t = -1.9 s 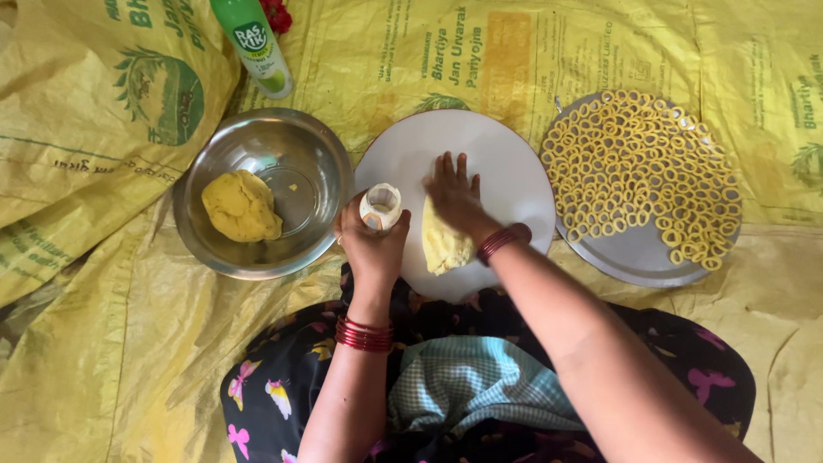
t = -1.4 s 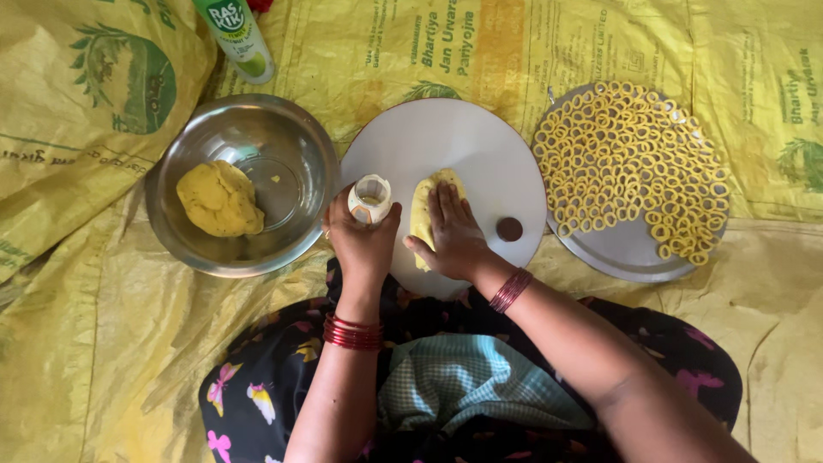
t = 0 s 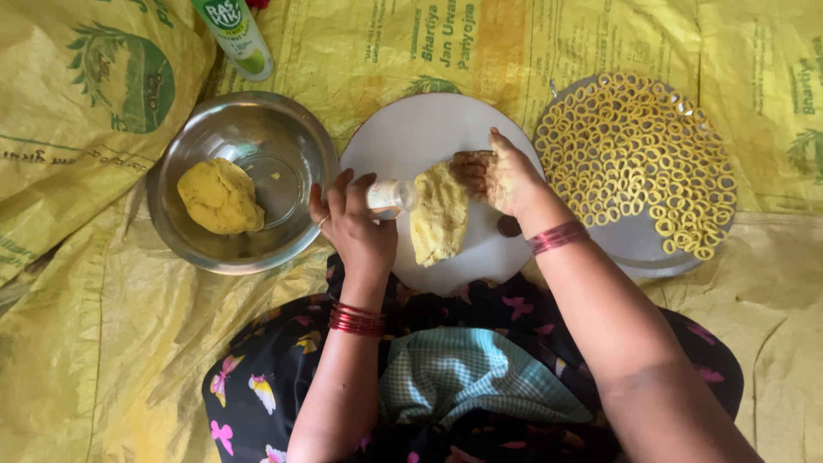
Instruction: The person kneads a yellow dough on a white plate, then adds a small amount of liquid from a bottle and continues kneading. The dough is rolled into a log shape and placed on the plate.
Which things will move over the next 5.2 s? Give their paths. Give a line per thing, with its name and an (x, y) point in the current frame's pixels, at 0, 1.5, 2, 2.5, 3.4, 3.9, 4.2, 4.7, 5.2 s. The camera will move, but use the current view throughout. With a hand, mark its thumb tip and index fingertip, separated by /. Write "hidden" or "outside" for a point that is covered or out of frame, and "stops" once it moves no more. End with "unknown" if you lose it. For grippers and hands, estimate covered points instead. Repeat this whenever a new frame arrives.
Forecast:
pale yellow dough piece: (438, 213) (438, 213) (433, 211) (436, 212) (430, 217) (444, 207) (448, 201) (440, 210) (447, 199)
small white-labelled bottle: (390, 197) (408, 208) (387, 191) (383, 191) (374, 187) stops
left hand: (383, 206)/(371, 179) (383, 208)/(390, 182) (405, 197)/(384, 173) (407, 199)/(378, 173) (402, 193)/(370, 169) stops
right hand: (493, 126)/(457, 159) (457, 168)/(420, 202) (449, 163)/(440, 197) (454, 131)/(452, 153) (418, 198)/(434, 160) (464, 198)/(462, 183) (416, 272)/(428, 223) (466, 234)/(432, 193) (459, 242)/(431, 234)

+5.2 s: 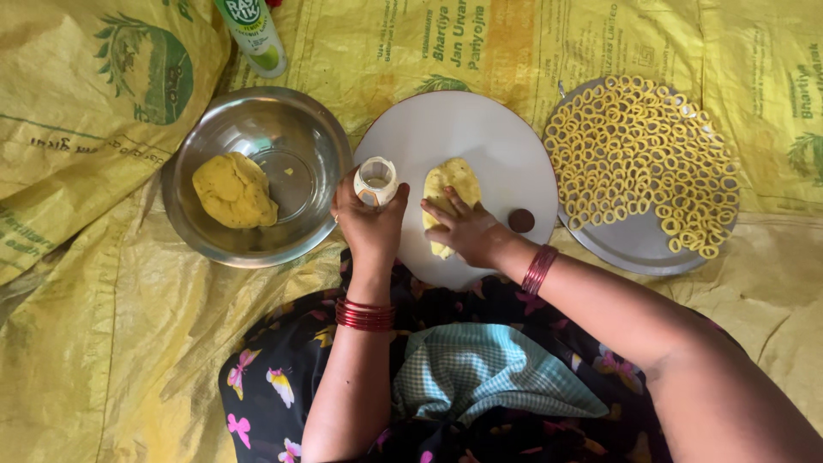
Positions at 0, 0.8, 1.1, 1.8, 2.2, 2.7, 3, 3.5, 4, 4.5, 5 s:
pale yellow dough piece: (450, 199) (474, 189) (460, 198) (457, 201) (458, 201) (467, 186) (462, 202) (453, 197) (458, 201) (455, 201) (455, 211)
right hand: (461, 242)/(433, 233) (479, 210)/(497, 195) (486, 221)/(497, 213) (440, 198)/(445, 158) (447, 182)/(444, 155) (420, 227)/(426, 181) (434, 169)/(428, 157) (451, 186)/(459, 160) (441, 168)/(448, 145) (439, 155)/(449, 127) (466, 151)/(457, 143)

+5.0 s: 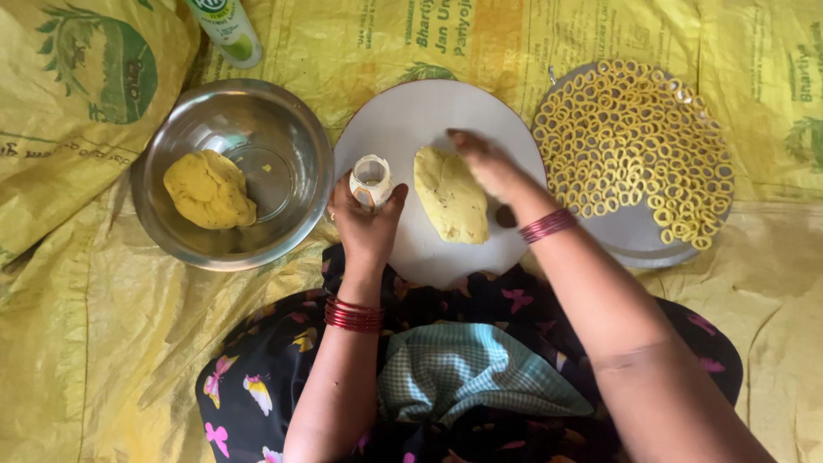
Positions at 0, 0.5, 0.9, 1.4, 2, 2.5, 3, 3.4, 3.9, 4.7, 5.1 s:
pale yellow dough piece: (450, 194) (450, 194) (450, 194) (450, 194) (450, 194) (450, 194) (450, 194) (450, 194) (443, 200) (436, 188) (430, 186)
small white-labelled bottle: (370, 183) (406, 198) (406, 201) (414, 202) (416, 201) (390, 195) (330, 78) (306, 80) (311, 73) stops
brown bottle cap: (507, 216) (497, 183) (429, 201) (435, 201) (443, 201) (415, 195) (338, 59) (301, 61) (309, 53) stops
left hand: (404, 191)/(368, 169) (419, 204)/(397, 179) (420, 209)/(402, 186) (413, 209)/(401, 185) (401, 213)/(398, 187) (367, 201)/(359, 174) (392, 213)/(362, 184) (393, 215)/(366, 187) (393, 220)/(366, 193) (390, 236)/(388, 235) (392, 240)/(383, 234)
right hand: (455, 140)/(446, 131) (478, 201)/(474, 168) (434, 221)/(412, 181) (433, 191)/(459, 199) (431, 220)/(434, 185) (401, 168)/(411, 200) (333, 85)/(340, 35) (301, 81)/(304, 56) (406, 145)/(412, 119) (404, 166)/(418, 149) (406, 208)/(416, 162)

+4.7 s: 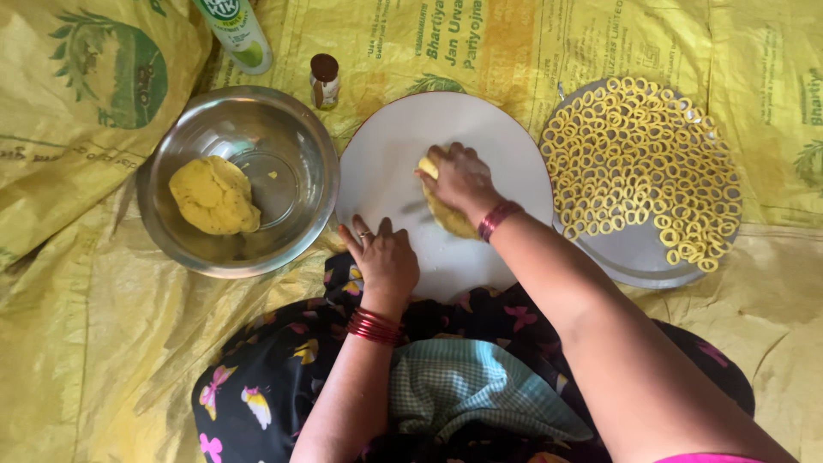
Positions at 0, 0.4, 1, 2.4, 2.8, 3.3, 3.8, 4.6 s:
pale yellow dough piece: (449, 203) (444, 202) (435, 165) (447, 215) (458, 223) (445, 147) (459, 203) (473, 221)
left hand: (402, 248)/(399, 247) (403, 252)/(394, 245) (400, 250)/(390, 233) (403, 248)/(390, 232) (404, 256)/(394, 239) (399, 260)/(402, 243) (401, 253)/(391, 230) (383, 242)/(373, 236)
right hand: (417, 179)/(430, 162) (418, 221)/(429, 176) (428, 188)/(428, 160) (423, 249)/(416, 193) (434, 268)/(428, 213) (408, 159)/(428, 134) (441, 272)/(439, 216) (424, 263)/(420, 213)

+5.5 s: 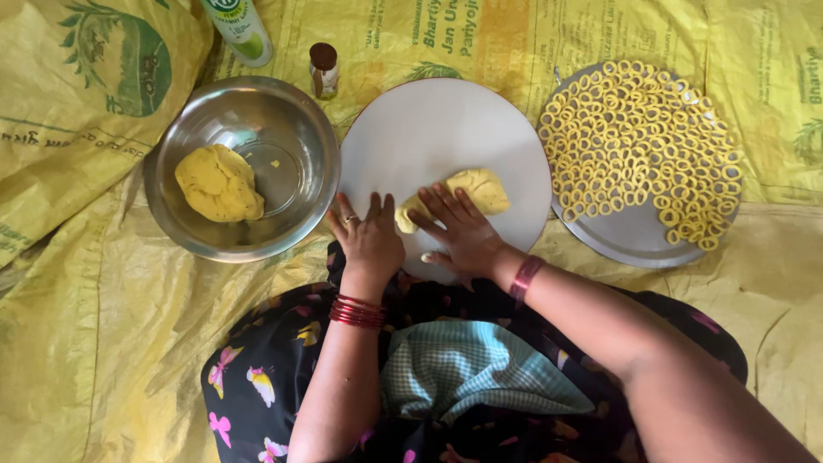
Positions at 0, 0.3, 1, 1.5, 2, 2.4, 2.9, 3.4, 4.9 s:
pale yellow dough piece: (455, 198) (458, 198) (435, 197) (440, 192) (427, 202) (437, 187) (444, 193) (452, 201) (450, 186)
left hand: (386, 232)/(386, 195) (403, 242)/(418, 203) (426, 262)/(435, 224) (423, 263)/(429, 206) (375, 207)/(375, 182) (386, 215)/(383, 194) (396, 189)/(404, 191) (384, 183)/(418, 196) (394, 225)/(389, 212)
right hand: (422, 259)/(409, 209) (503, 168)/(479, 162) (430, 160)/(443, 156) (422, 138)/(441, 153) (401, 206)/(452, 149) (418, 167)/(437, 146) (416, 158)/(434, 169) (453, 221)/(449, 165) (427, 229)/(426, 162)

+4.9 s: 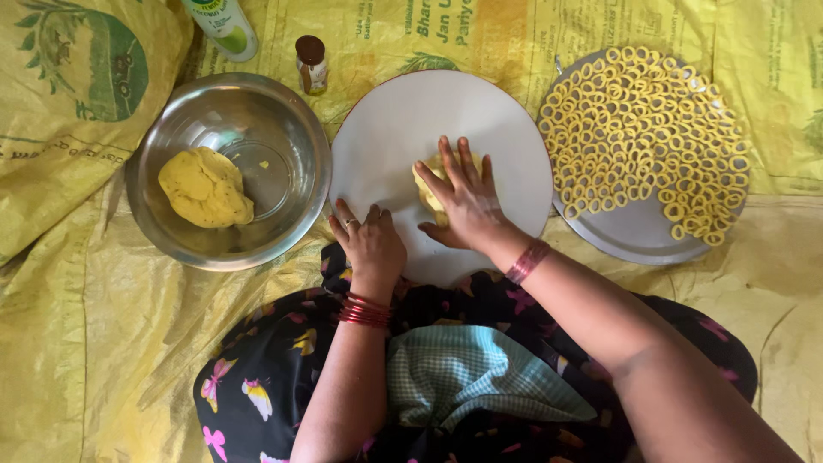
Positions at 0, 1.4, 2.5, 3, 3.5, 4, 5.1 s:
pale yellow dough piece: (444, 188) (439, 187) (460, 200) (406, 123) (426, 160) (459, 190) (457, 113)
right hand: (421, 232)/(417, 163) (432, 142)/(424, 124) (455, 256)/(440, 227) (377, 106)/(383, 100) (411, 215)/(410, 171) (483, 182)/(480, 159) (437, 101)/(453, 88)

